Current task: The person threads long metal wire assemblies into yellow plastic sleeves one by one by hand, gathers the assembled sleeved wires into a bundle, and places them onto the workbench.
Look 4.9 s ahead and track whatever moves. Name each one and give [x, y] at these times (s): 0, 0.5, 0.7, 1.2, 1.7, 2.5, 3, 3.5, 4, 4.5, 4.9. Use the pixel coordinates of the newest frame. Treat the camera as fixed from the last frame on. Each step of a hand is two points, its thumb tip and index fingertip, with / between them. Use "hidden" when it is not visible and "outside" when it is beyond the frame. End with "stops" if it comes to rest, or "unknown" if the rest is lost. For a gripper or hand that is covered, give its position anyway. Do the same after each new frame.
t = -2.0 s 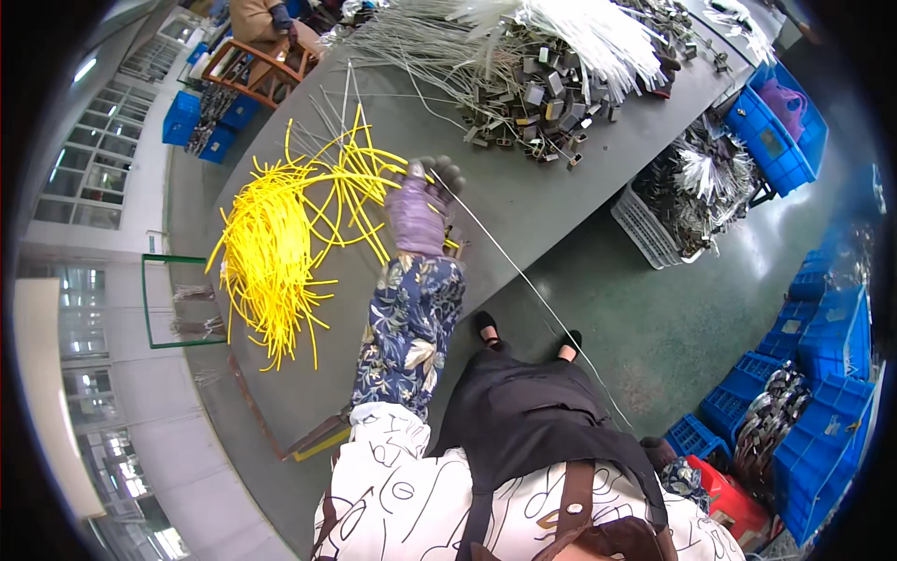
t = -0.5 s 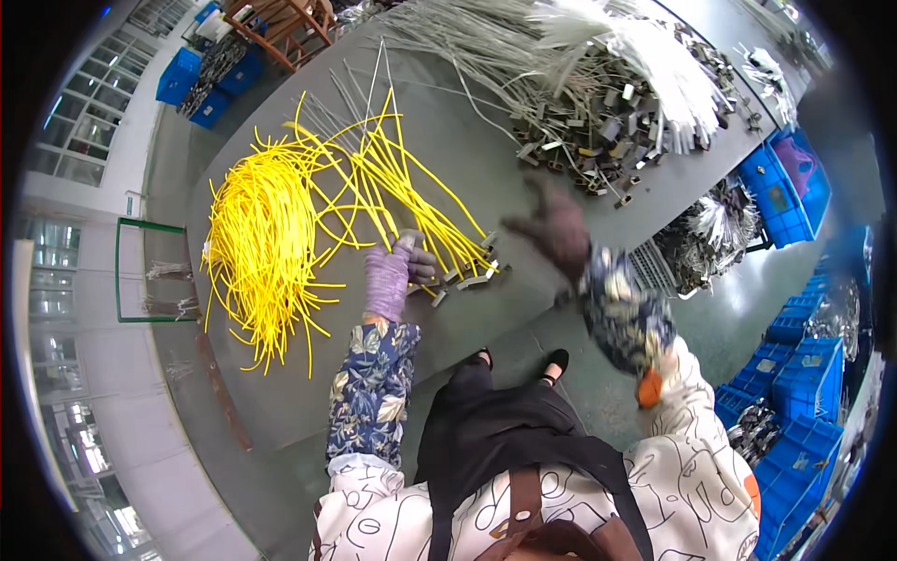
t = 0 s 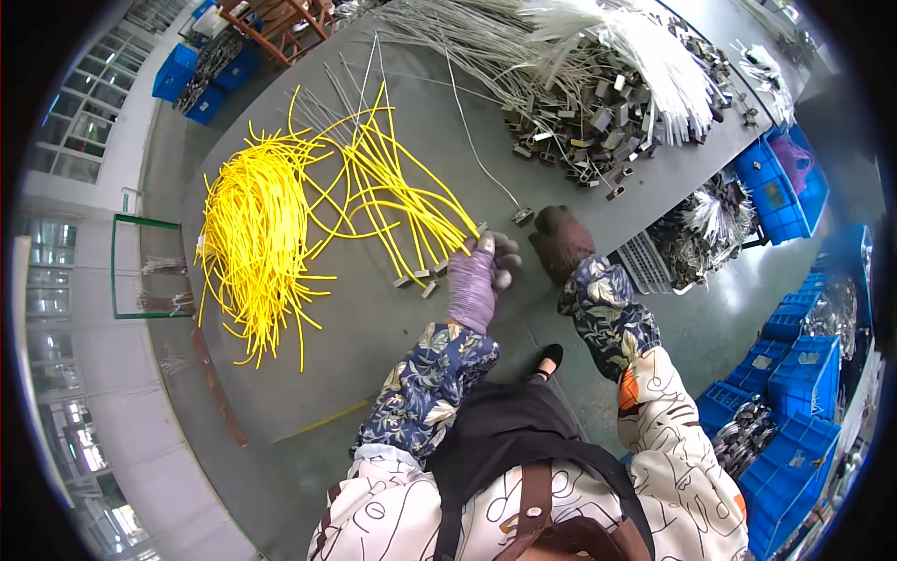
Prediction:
bunch of yellow plastic sleeves: [418, 196] [424, 205] [457, 204] [361, 154] [495, 249] [508, 189] [337, 144] [550, 202] [429, 156] [530, 272] [471, 209]
metal wire with end block: [467, 133] [492, 152] [532, 274] [548, 322] [567, 362] [400, 202] [413, 183] hidden hidden hidden hidden
metal wire with end block: hidden hidden hidden hidden hidden hidden [597, 187] [569, 319] [560, 314] [561, 343] [463, 187]
left hand: [486, 235]/[497, 240] [486, 244]/[496, 244] [529, 250]/[536, 257] [434, 164]/[453, 161] [560, 328]/[561, 334] [462, 255]/[464, 259] [427, 233]/[443, 235] [596, 270]/[602, 274] [500, 174]/[512, 171] [584, 350]/[588, 348] [523, 265]/[529, 269]
right hand: [539, 232]/[546, 219] [538, 273]/[540, 276] [591, 425]/[593, 423] [627, 467]/[627, 467] [646, 482]/[647, 484] [522, 308]/[520, 280] [597, 228]/[601, 222] [624, 479]/[627, 473] [631, 470]/[632, 470] [634, 464]/[636, 466] [554, 329]/[555, 313]

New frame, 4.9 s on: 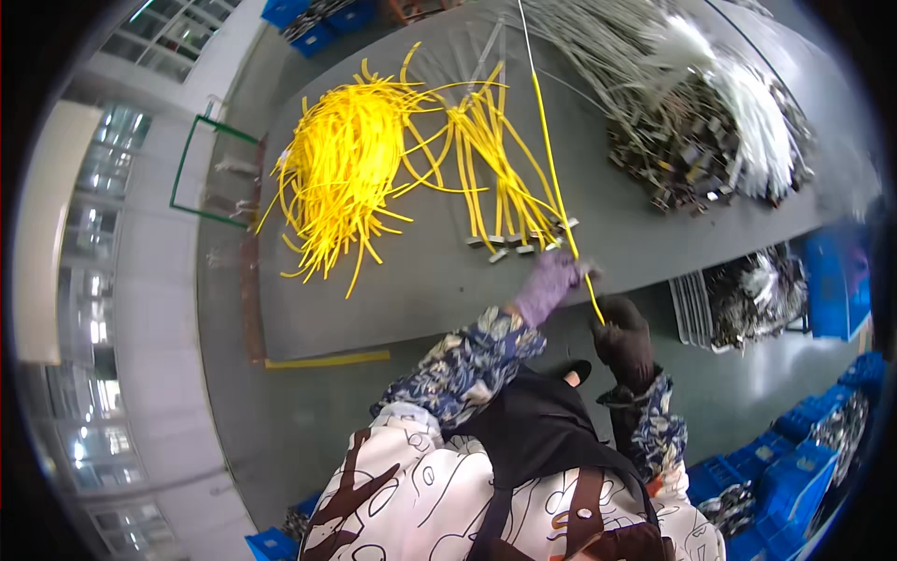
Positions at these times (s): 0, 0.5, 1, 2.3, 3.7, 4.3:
bunch of yellow plastic sleeves: hidden hidden [366, 125] [486, 190] [379, 181] [597, 187]
metal wire with end block: [552, 175] [519, 140] [519, 140] hidden hidden hidden
left hand: [590, 256]/[593, 263] [406, 164]/[386, 163] [389, 144]/[386, 149] [525, 207]/[538, 205] [420, 235]/[422, 239] [620, 250]/[626, 256]
right hand: [597, 328]/[602, 315] [626, 234]/[635, 222] [629, 238]/[637, 232] [601, 256]/[564, 247] [635, 199]/[659, 180] [619, 366]/[619, 356]

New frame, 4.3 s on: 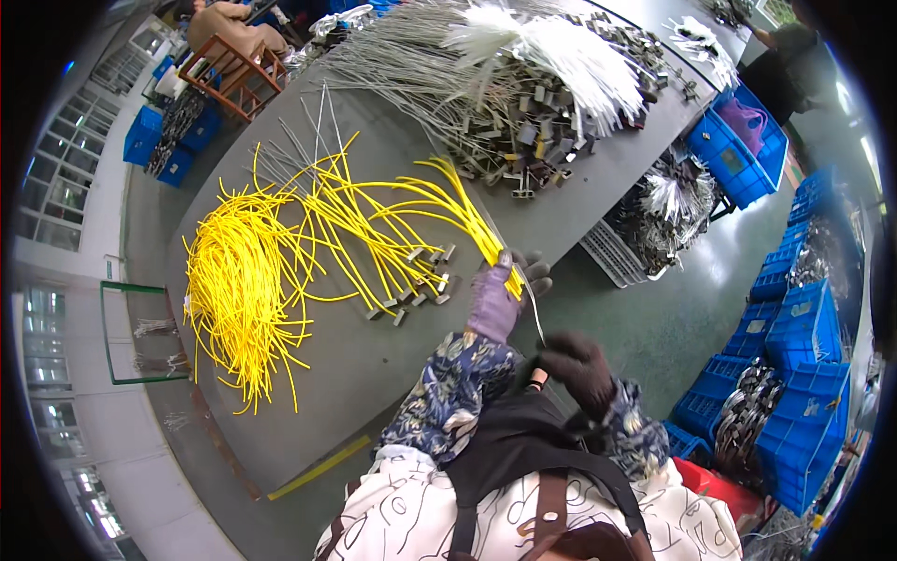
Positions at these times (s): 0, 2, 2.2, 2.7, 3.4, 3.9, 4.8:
bunch of yellow plastic sleeves: [455, 210] [313, 240] [332, 204] [336, 196] [315, 170] [281, 226] [417, 227]
metal wire with end block: [512, 259] [371, 238] hidden hidden hidden hidden hidden
metal wire with end block: hidden [420, 169] [436, 170] [518, 327] [516, 318] [421, 271] hidden
left hand: [503, 256]/[513, 257] [368, 248]/[375, 250] [385, 254]/[393, 261] [410, 218]/[419, 219] [419, 213]/[431, 215] [391, 237]/[399, 238] [489, 263]/[498, 265]
right hand: [557, 356]/[554, 347] [456, 296]/[462, 256] [496, 253]/[506, 232] [616, 446]/[617, 443] [614, 447]/[611, 442] [568, 374]/[565, 364] [563, 268]/[564, 267]

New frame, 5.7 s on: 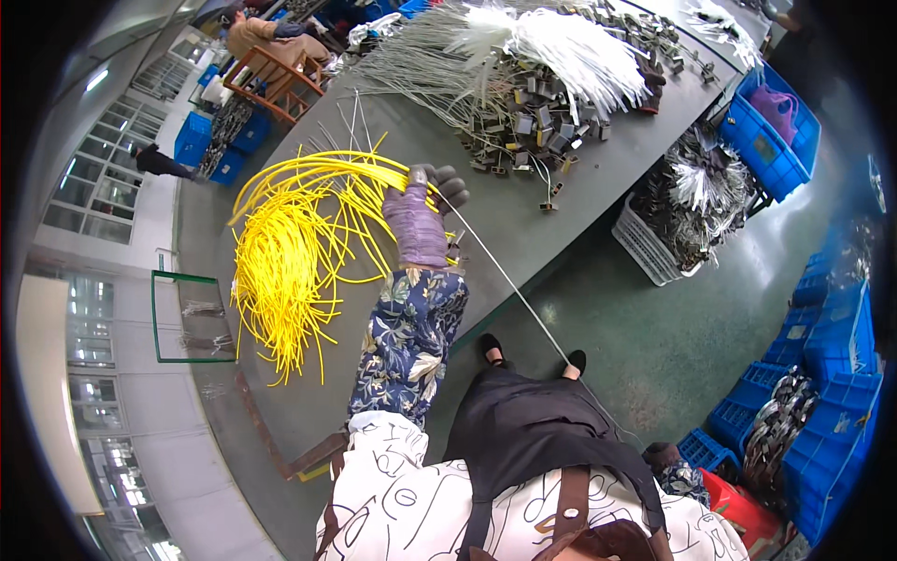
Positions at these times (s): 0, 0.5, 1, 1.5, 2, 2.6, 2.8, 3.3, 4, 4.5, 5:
bunch of yellow plastic sleeves: [336, 163] [357, 191] [359, 188] [475, 219] [385, 172] [464, 213] [402, 197] [334, 231] [494, 210] [347, 149] [415, 194]
metal wire with end block: [533, 311] [493, 308] hidden hidden hidden hidden hidden hidden hidden hidden hidden
metal wire with end block: [541, 168] [541, 168] [541, 168] [540, 247] [541, 315] [531, 314] [493, 297] [393, 212] hidden hidden hidden
metal wire with end block: hidden hidden hidden [540, 166] [540, 166] [540, 166] [540, 166] [540, 166] [559, 291] [527, 313] [507, 309]
left hand: [421, 169]/[432, 171] [415, 228]/[434, 228] [379, 232]/[385, 237] [525, 265]/[539, 273] [449, 185]/[462, 186] [515, 278]/[521, 284] [442, 244]/[461, 249] [400, 232]/[403, 235] [538, 255]/[549, 260] [423, 166]/[435, 165] [469, 250]/[474, 248]
right hand: [643, 458]/[645, 455] [633, 427]/[637, 425] [510, 257]/[526, 218] [556, 363]/[557, 356] [645, 475]/[643, 466] [645, 456]/[643, 445] [643, 442]/[642, 431] [486, 263]/[504, 238] [618, 441]/[620, 438] [639, 464]/[643, 459] [634, 436]/[639, 432]

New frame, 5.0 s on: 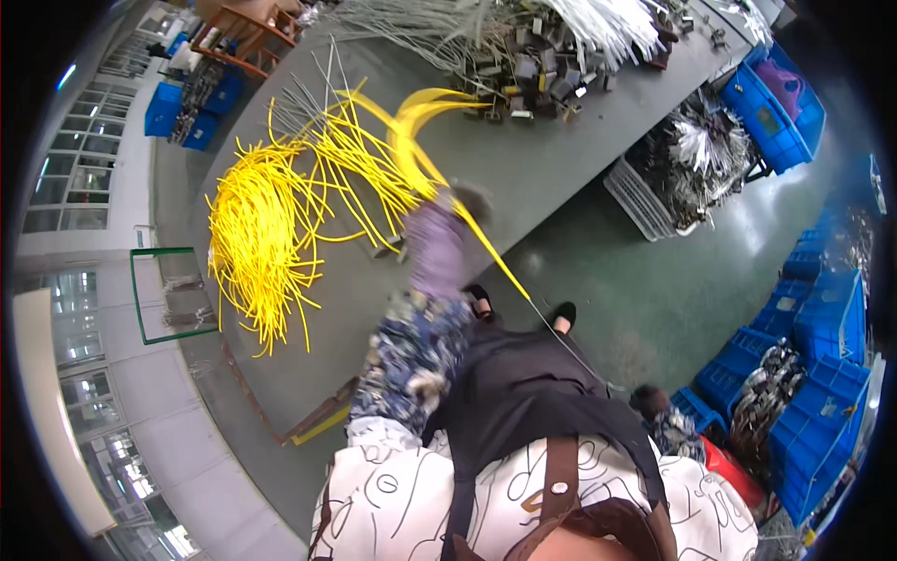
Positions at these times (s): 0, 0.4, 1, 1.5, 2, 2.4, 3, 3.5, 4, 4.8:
bunch of yellow plastic sleeves: [406, 147] [351, 214] [418, 174] [364, 135] [324, 141] [329, 153] [458, 200] [406, 207] [332, 141] [319, 123]
metal wire with end block: [505, 269] [373, 159] hidden hidden hidden hidden hidden hidden hidden hidden
metal wire with end block: hidden hidden [503, 128] [533, 297] [511, 295] [493, 280] [529, 296] [392, 172] hidden hidden
left hand: [468, 208]/[472, 205] [413, 196]/[417, 194] [459, 190]/[473, 194] [425, 151]/[435, 148] [377, 149]/[394, 147] [352, 171]/[367, 166] [505, 265]/[512, 281] [443, 202]/[452, 205] [386, 184]/[403, 187] [384, 120]/[398, 123]
right hand: [629, 399]/[633, 396] [470, 238]/[478, 209] [521, 220]/[531, 222] [638, 434]/[646, 433] [631, 422]/[634, 416] [633, 424]/[637, 419] [622, 417]/[629, 413] [508, 275]/[500, 249] [512, 141]/[521, 148] [631, 421]/[634, 419]

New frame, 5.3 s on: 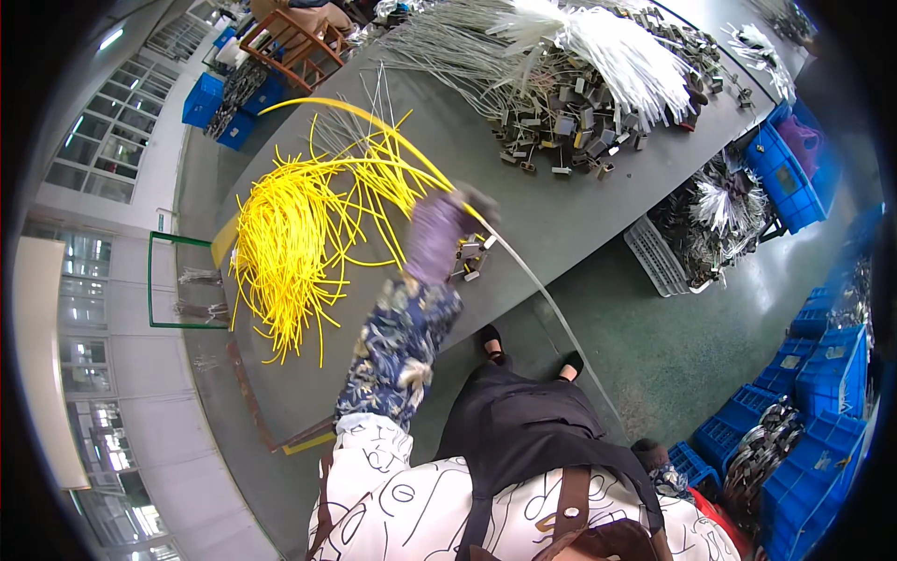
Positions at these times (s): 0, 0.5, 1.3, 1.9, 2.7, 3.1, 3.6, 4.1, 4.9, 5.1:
bunch of yellow plastic sleeves: [385, 133] [390, 163] [462, 193] [470, 162] [452, 175] [497, 149] [497, 145] [443, 144] [511, 218] [536, 281]
metal wire with end block: [549, 299] [464, 235] [453, 164] stops
metal wire with end block: hidden hidden [551, 163] [568, 320] [537, 328] [554, 343] [600, 315] [546, 323] [561, 314] [563, 309]
left hand: [471, 200]/[482, 209] [454, 227]/[468, 229] [491, 244]/[504, 252] [505, 199]/[516, 200] [482, 224]/[497, 224] [506, 245]/[516, 243] [521, 198]/[504, 193] [451, 188]/[469, 188] [547, 286]/[555, 298] [579, 333]/[583, 335]
right hand: [630, 457]/[632, 453] [569, 362]/[571, 347] [578, 222]/[576, 224] [634, 496]/[637, 490] [643, 483]/[645, 476] [647, 484]/[648, 477] [645, 486]/[647, 480] [649, 475]/[649, 470] [654, 468]/[653, 464] [649, 464]/[647, 460]

